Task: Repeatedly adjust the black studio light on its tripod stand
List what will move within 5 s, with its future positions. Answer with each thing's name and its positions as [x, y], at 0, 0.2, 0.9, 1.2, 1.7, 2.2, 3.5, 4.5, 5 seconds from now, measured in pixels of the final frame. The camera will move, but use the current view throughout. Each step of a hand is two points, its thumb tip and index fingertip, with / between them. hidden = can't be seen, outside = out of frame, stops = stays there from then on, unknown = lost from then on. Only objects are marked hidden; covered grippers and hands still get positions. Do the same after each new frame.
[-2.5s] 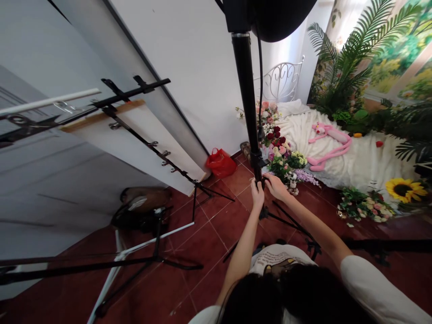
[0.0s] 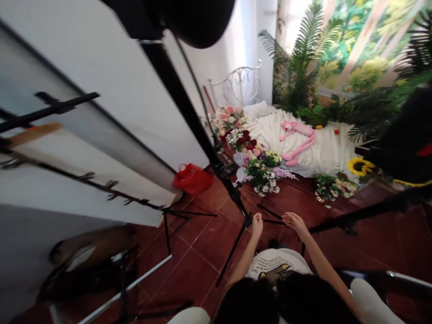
black LED studio light with red stripe on stand: [408, 140] [408, 140] [411, 112] [414, 115] [413, 115] [414, 114] [383, 162] [376, 162] [375, 161]
left hand: [260, 211]/[260, 213] [283, 204]/[282, 207] [355, 214]/[356, 214] [357, 214]/[358, 216] [358, 213]/[356, 216] [356, 213]/[355, 215] [349, 210]/[355, 213] [351, 213]/[354, 216] [350, 213]/[352, 219]
right hand: [288, 213]/[286, 214] [313, 221]/[310, 221] [349, 241]/[342, 236] [355, 235]/[351, 238] [352, 231]/[349, 242] [350, 238]/[360, 241] [357, 206]/[365, 207] [351, 217]/[367, 215] [349, 239]/[355, 239]

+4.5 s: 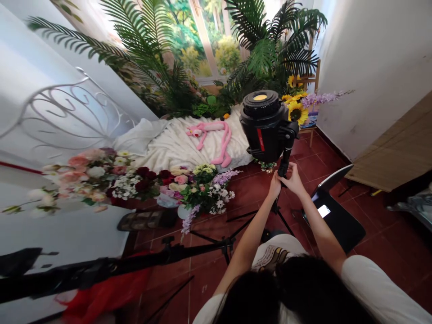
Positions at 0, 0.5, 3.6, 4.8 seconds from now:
black LED studio light with red stripe on stand: [264, 127] [264, 126] [264, 145] [264, 145]
left hand: [279, 172]/[283, 171] [278, 172]/[283, 174] [154, 258]/[163, 245] unknown
right hand: [278, 176]/[285, 166] [288, 191]/[291, 187] [148, 245]/[172, 235] [166, 247]/[166, 238]

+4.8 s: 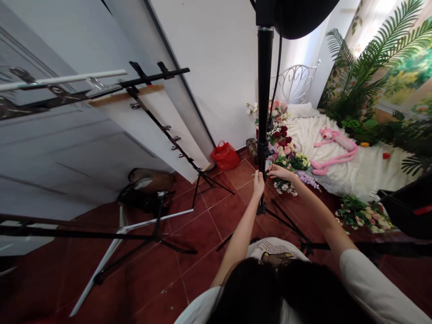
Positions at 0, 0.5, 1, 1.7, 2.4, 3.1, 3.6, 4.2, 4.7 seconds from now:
black dome-reflector studio lamp on stand: [294, 15] [292, 17] [276, 52] [280, 42] [278, 42] [281, 42] [281, 42] [267, 61] hidden
black LED studio light with red stripe on stand: [412, 210] [412, 210] [412, 210] [412, 210] [412, 210] [412, 210] [412, 210] [412, 210] outside
right hand: [267, 173]/[269, 171] [252, 148]/[254, 138] [250, 164]/[254, 164] [268, 175]/[265, 166] [267, 169]/[271, 168] [271, 168]/[267, 171] [274, 170]/[271, 172] [329, 229]/[328, 227] [368, 267]/[363, 260]

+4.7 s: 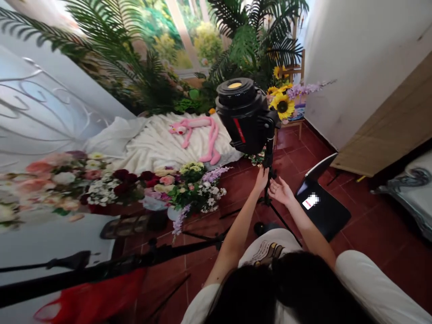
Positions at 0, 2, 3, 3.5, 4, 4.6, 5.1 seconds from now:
black LED studio light with red stripe on stand: [243, 115] [235, 98] [234, 68] [235, 69] [235, 67] [234, 67] [238, 67]
right hand: [277, 178]/[273, 179] [262, 145]/[264, 144] [271, 179]/[277, 177] [276, 174]/[273, 180] [274, 177]/[277, 177] [272, 174]/[279, 183] [263, 190]/[265, 194]

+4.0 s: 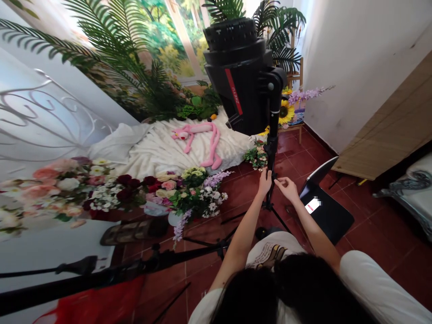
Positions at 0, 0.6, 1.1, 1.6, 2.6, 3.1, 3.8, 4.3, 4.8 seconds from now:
right hand: [276, 180]/[279, 181] [274, 177]/[280, 187] [265, 193]/[267, 198] [236, 209]/[239, 212] unknown

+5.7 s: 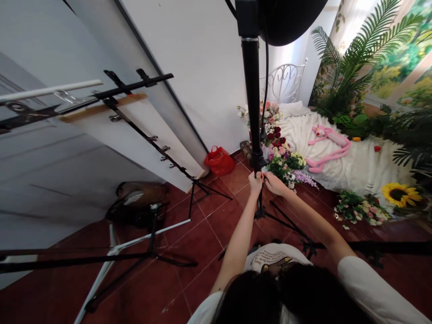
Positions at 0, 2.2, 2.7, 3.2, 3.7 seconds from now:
black dome-reflector studio lamp on stand: [277, 18] [282, 21] [273, 27] hidden hidden
left hand: [257, 171]/[262, 179] [260, 173]/[262, 174] [280, 205]/[277, 205] [361, 227]/[362, 225] [394, 245]/[387, 250]
right hand: [265, 180]/[260, 178] [268, 178]/[267, 180] [297, 207]/[296, 206] [346, 243]/[345, 239] [375, 262]/[371, 262]

